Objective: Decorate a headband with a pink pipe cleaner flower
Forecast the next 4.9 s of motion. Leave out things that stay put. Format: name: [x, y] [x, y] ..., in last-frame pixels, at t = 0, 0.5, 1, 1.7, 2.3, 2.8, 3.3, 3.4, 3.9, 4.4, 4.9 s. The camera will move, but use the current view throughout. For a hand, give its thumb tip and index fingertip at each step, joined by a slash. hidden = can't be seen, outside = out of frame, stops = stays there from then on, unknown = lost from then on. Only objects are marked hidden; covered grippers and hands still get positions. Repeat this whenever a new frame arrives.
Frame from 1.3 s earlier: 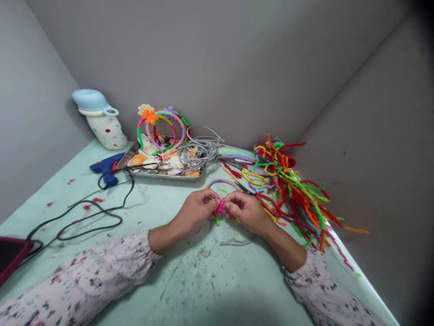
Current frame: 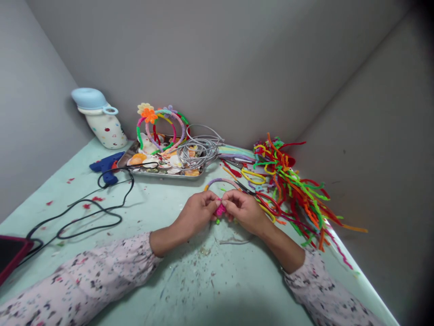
pink pipe cleaner flower: [220, 210] [219, 210] [217, 210] [218, 200] stops

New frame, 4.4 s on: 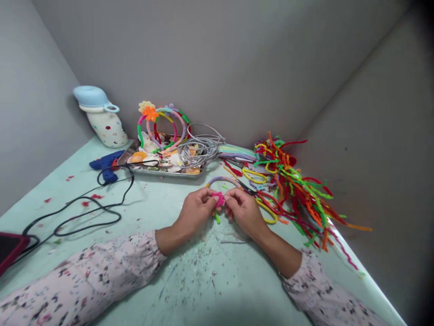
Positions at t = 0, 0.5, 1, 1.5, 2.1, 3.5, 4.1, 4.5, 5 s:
right hand: [225, 196]/[225, 202] [224, 197]/[224, 203] [226, 192]/[225, 198] [223, 197]/[223, 200] [226, 195]/[226, 196] [222, 201]/[221, 199] [223, 204]/[220, 199] stops

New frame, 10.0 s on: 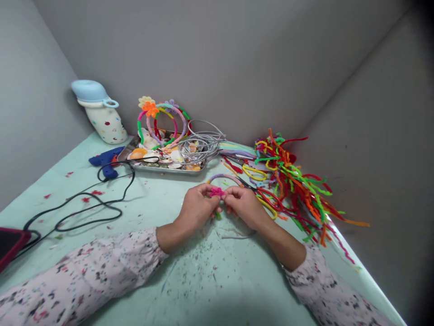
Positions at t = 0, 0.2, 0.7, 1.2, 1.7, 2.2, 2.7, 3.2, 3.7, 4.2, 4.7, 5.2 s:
pink pipe cleaner flower: [216, 192] [216, 192] [216, 193] [221, 192] [220, 192] [221, 189] [222, 192] [221, 190] [221, 195] [222, 200] [221, 190] [220, 190]
left hand: [222, 198]/[221, 194] [221, 199]/[222, 195] [222, 201]/[222, 196] [224, 191]/[222, 194] [224, 191]/[222, 193] [225, 191]/[225, 186] [226, 193]/[226, 191] [227, 193]/[226, 191] [225, 194]/[225, 195] [225, 196]/[225, 199] [224, 186]/[223, 191] [223, 186]/[221, 191]
right hand: [225, 198]/[224, 202] [225, 200]/[224, 203] [225, 201]/[224, 205] [226, 196]/[225, 201] [225, 193]/[224, 198] [228, 189]/[227, 195] [230, 189]/[227, 182] [227, 191]/[225, 188] [226, 192]/[223, 187] [226, 191]/[223, 193] [228, 189]/[220, 188] [226, 192]/[223, 195]

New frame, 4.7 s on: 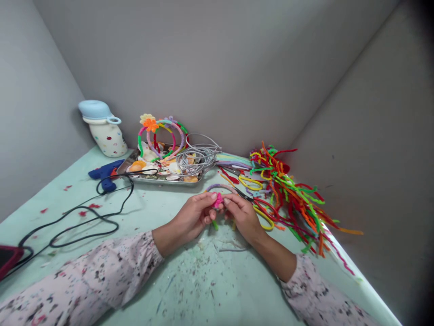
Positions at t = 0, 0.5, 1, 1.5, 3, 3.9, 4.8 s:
left hand: [220, 196]/[219, 202] [219, 196]/[218, 202] [223, 205]/[224, 201] [221, 202]/[220, 204] [223, 206]/[222, 207] [223, 205]/[220, 203] [220, 208]/[219, 206]
right hand: [224, 200]/[217, 198] [222, 202]/[220, 205] [227, 199]/[226, 201] [223, 203]/[223, 207] [223, 202]/[221, 204] [223, 200]/[220, 202] [222, 206]/[219, 206]

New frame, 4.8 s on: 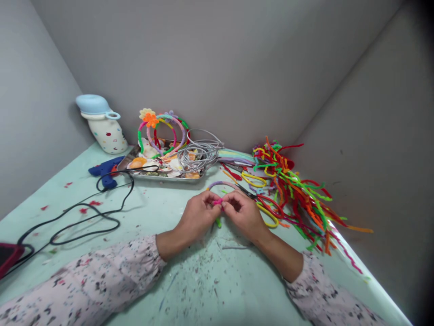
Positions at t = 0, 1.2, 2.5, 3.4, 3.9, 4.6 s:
pink pipe cleaner flower: [218, 203] [220, 202] [218, 205] [219, 209] [220, 210] [223, 212]
left hand: [223, 206]/[222, 204] [222, 202]/[224, 201] [224, 208]/[223, 211] [224, 211]/[222, 217] [225, 212]/[223, 219] [226, 209]/[226, 217]
right hand: [225, 203]/[222, 204] [227, 200]/[226, 201] [226, 205]/[224, 207] [228, 209]/[225, 210] [228, 207]/[228, 212] [229, 206]/[229, 212]

